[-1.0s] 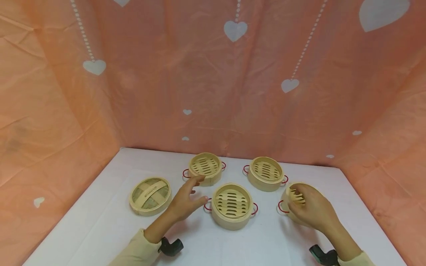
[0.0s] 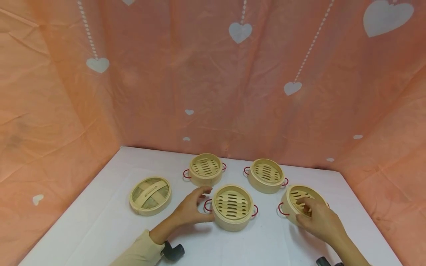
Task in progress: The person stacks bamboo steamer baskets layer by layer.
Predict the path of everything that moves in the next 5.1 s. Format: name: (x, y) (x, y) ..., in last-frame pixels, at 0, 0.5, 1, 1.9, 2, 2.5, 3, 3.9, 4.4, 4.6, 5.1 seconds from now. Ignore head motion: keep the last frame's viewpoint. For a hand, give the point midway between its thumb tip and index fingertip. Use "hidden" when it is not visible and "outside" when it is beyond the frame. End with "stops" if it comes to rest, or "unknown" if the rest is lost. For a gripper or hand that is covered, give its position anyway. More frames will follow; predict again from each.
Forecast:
bamboo steamer basket with red handles: (304, 205) (305, 205) (306, 206) (302, 205) (301, 204) (298, 198) (292, 192) (263, 188) (252, 192) (249, 195) (242, 197)
right hand: (295, 211) (294, 213) (293, 213) (292, 211) (292, 210) (291, 205) (283, 202) (252, 199) (239, 204) (235, 205) (228, 206)

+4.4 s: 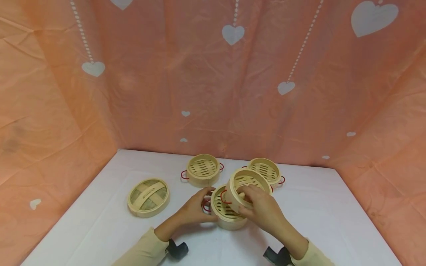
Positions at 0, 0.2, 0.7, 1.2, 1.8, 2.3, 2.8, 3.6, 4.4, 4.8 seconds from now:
bamboo steamer basket with red handles: (249, 191) (245, 193) (239, 195) (235, 196) stops
left hand: (215, 204) (215, 204) (215, 204) (215, 205) (216, 204) (216, 203) (216, 196) stops
right hand: (236, 202) (232, 204) (225, 205) (219, 206) (215, 205) (223, 202) (239, 184) (256, 175) (257, 178) (257, 180)

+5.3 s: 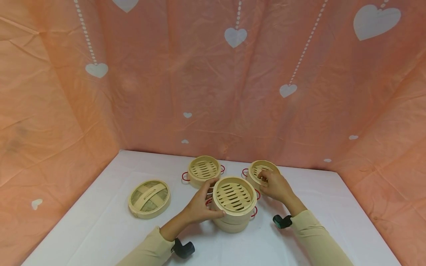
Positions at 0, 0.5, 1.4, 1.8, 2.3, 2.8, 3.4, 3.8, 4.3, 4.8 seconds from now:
bamboo steamer basket with red handles: (264, 177) (264, 177) (265, 177) (268, 174) (270, 171) (269, 168) (260, 169) (254, 172) (245, 178) (239, 184)
right hand: (259, 184) (258, 183) (260, 181) (263, 179) (267, 175) (267, 175) (259, 179) (253, 183) (247, 191) (240, 196)

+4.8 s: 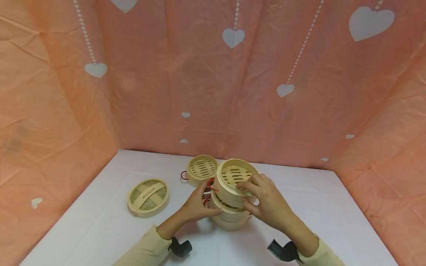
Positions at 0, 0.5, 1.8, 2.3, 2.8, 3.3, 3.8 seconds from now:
left hand: (217, 193) (217, 194) (217, 194) (217, 194) (217, 195) (207, 188) (198, 178)
right hand: (238, 195) (236, 198) (234, 202) (233, 202) (232, 202) (239, 189) (246, 184)

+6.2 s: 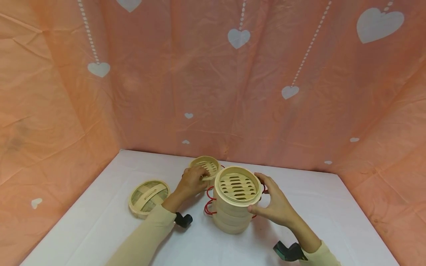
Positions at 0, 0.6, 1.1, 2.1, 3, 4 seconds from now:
bamboo steamer basket with red handles: (204, 172) (201, 163) (201, 156) (218, 157) (233, 171) (241, 178)
left hand: (205, 180) (201, 170) (200, 164) (214, 168) (227, 183) (235, 190)

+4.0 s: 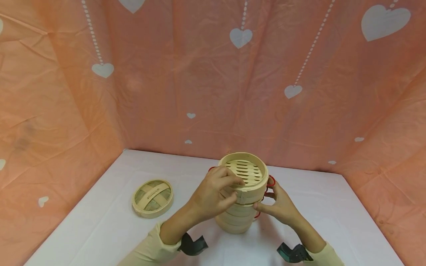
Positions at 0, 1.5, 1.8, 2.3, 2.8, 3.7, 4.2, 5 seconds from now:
left hand: (237, 190) (235, 193) (221, 198) (196, 206) (171, 211) (158, 214) (157, 213) (155, 211)
right hand: (254, 189) (256, 187) (258, 180) (255, 177) stops

